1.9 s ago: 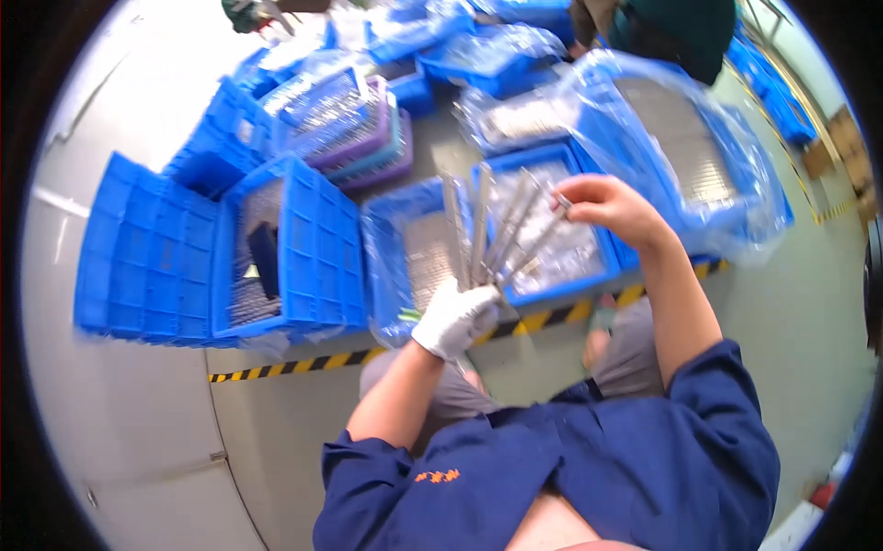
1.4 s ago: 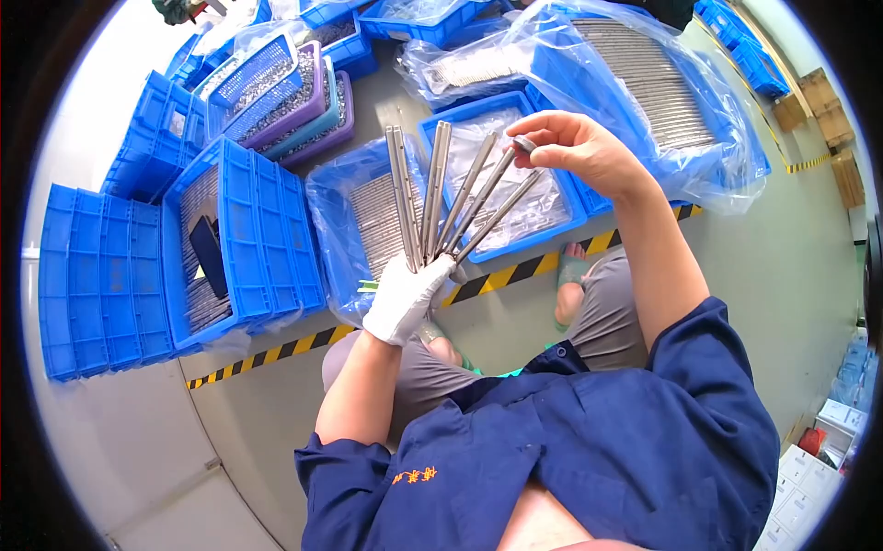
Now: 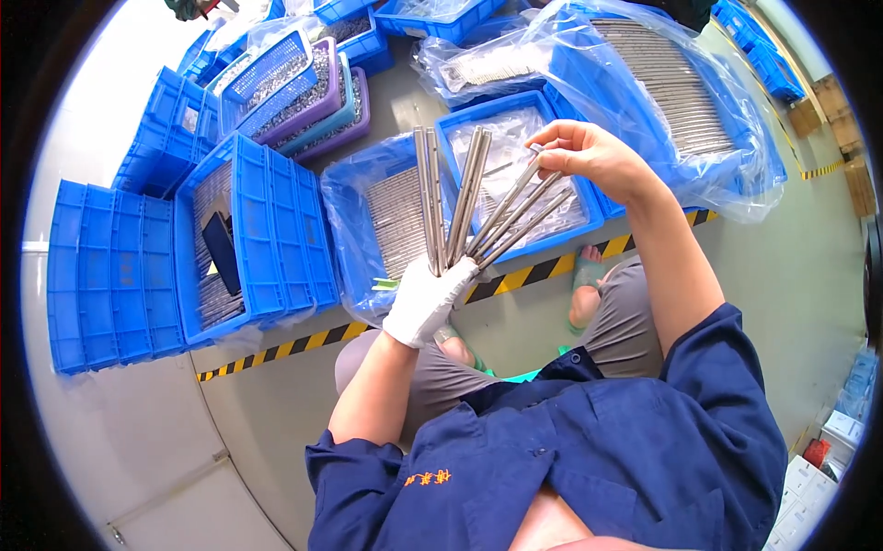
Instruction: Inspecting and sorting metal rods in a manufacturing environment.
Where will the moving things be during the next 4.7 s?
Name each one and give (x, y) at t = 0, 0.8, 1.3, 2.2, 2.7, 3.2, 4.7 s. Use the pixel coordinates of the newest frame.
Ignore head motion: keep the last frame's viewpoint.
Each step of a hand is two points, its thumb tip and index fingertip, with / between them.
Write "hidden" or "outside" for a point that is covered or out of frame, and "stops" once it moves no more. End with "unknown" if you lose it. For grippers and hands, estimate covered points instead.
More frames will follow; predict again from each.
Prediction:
bunch of steel rods: (466, 227) (488, 246) (492, 252) (505, 261) (515, 271) (533, 286) (535, 276)
small metal ring gauge: (537, 150) (535, 152) (539, 164) (543, 177) (521, 158) (551, 176) (543, 185)
left hand: (472, 265)/(473, 272) (478, 287)/(489, 278) (486, 292)/(493, 288) (501, 300)/(504, 293) (510, 313)/(518, 290) (521, 332)/(526, 314) (524, 329)/(514, 335)
right hand: (541, 159)/(530, 148) (542, 156)/(524, 149) (544, 177)/(529, 161) (553, 193)/(534, 169) (529, 158)/(509, 153) (558, 191)/(536, 168) (553, 209)/(532, 181)

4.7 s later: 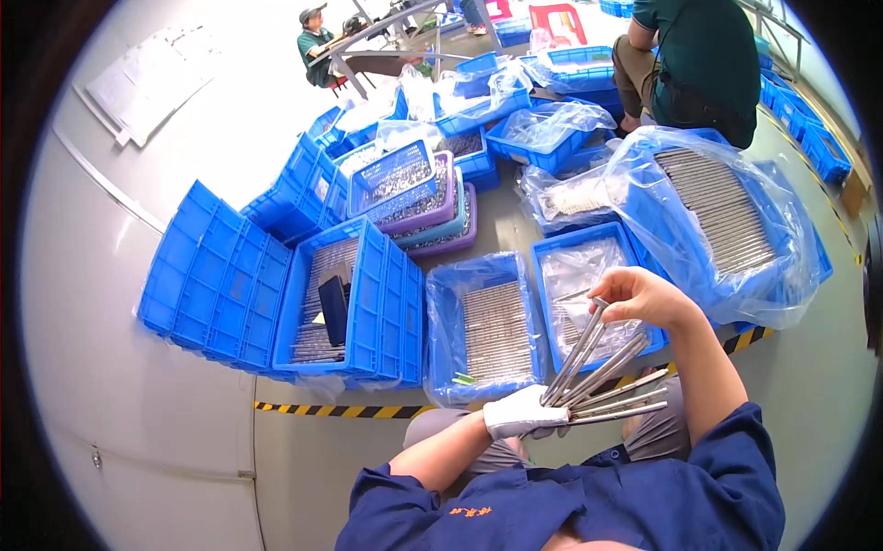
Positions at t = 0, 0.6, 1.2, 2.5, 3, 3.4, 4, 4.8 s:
bunch of steel rods: (589, 377) (563, 374) (506, 379) (495, 284) stops
small metal ring gauge: (600, 303) (668, 273) hidden hidden hidden hidden hidden hidden
left hand: (573, 417)/(564, 424) (563, 403)/(574, 402) (522, 408)/(526, 398) (476, 290)/(480, 288) (487, 294)/(484, 279) (507, 299)/(503, 288) (477, 282)/(469, 288) (450, 381)/(433, 373)
right hand: (606, 321)/(593, 299) (667, 251)/(651, 246) unknown

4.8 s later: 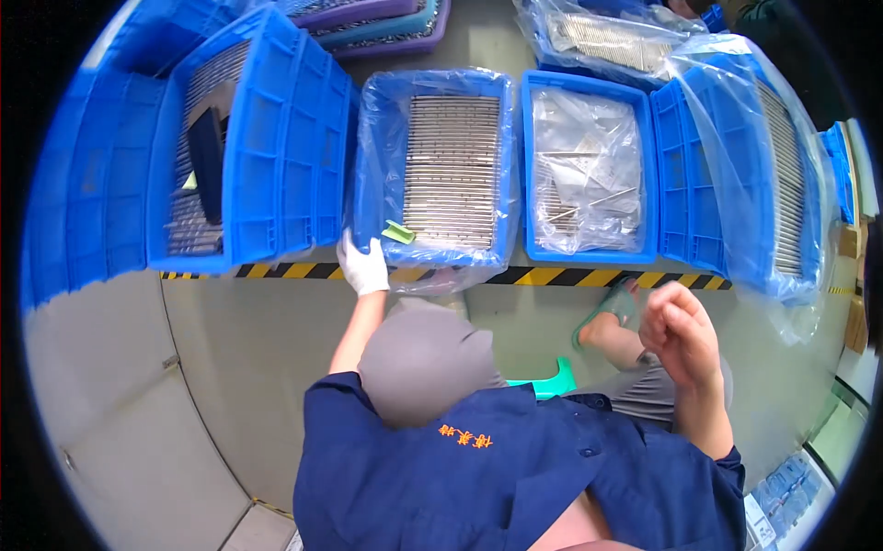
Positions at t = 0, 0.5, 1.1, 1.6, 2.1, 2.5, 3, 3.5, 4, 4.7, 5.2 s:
bunch of steel rods: hidden hidden hidden hidden hidden hidden hidden hidden (756, 124) (768, 161) (767, 152)
left hand: (377, 235)/(354, 224) (374, 228)/(380, 227) (378, 238)/(388, 239) (381, 286)/(379, 284) (391, 285)/(392, 282) (401, 285)/(397, 278) (378, 229)/(375, 213) (777, 173)/(782, 148) (753, 151)/(758, 115) (764, 174)/(755, 146) (756, 160)/(751, 147)
right hand: (674, 304)/(659, 303) (638, 292)/(630, 287) (628, 280)/(618, 277) (523, 324)/(515, 287) (524, 354)/(514, 313) (530, 382)/(518, 362) (592, 398)/(579, 380) (674, 367)/(659, 352) (685, 352)/(671, 342) (678, 360)/(664, 350) (677, 366)/(662, 354)

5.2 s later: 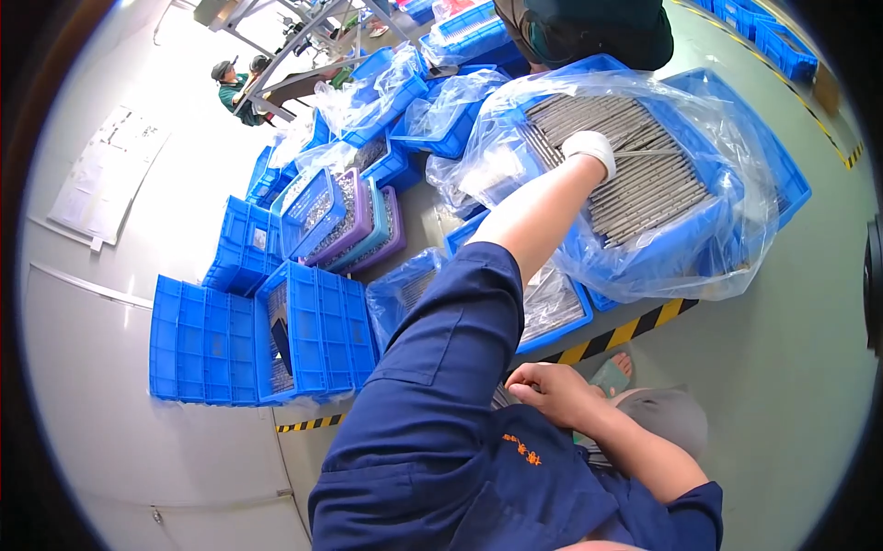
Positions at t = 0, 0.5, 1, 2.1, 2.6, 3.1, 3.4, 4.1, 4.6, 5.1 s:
bunch of steel rods: (607, 143) (624, 129) (534, 154) (400, 364) (400, 349) (382, 320) (393, 318) (378, 333) (378, 340) (384, 344)
small metal ring gauge: hidden hidden hidden hidden hidden (455, 297) (445, 288) (420, 264) (411, 281) (419, 286)
left hand: (603, 163)/(597, 156) (607, 133)/(603, 128) (515, 183)/(512, 176) (383, 377)/(387, 382) (415, 389)/(433, 382) (401, 348)/(411, 355) (396, 352)/(408, 352) (395, 364)/(404, 362) (396, 369)/(405, 364) (392, 373)/(403, 368)
right hand: (514, 388)/(514, 385) (504, 393)/(504, 391) (487, 376)/(479, 378) (369, 349)/(375, 349) (390, 336)/(397, 335) (443, 282)/(437, 277) (451, 339)/(435, 338) (419, 262)/(409, 250) (412, 287)/(404, 267) (415, 296)/(420, 266)

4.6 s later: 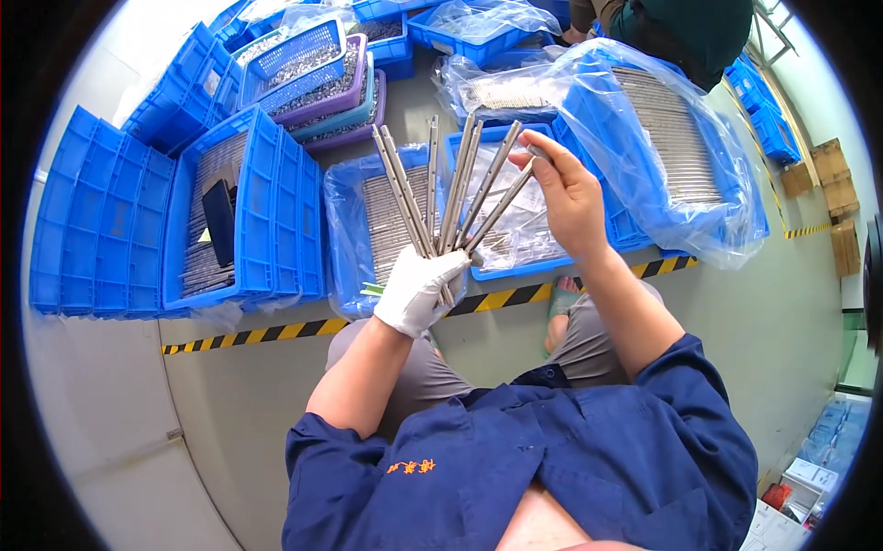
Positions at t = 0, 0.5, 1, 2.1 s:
bunch of steel rods: (448, 214) (449, 221) (455, 222) (471, 238)
small metal ring gauge: (538, 152) (570, 159) (557, 172) (549, 174)
left hand: (466, 257)/(474, 254) (453, 263)/(460, 260) (459, 262)/(461, 266) (470, 270)/(475, 275)
right hand: (539, 158)/(531, 134) (583, 167)/(560, 140) (560, 189)/(547, 161) (551, 192)/(537, 172)

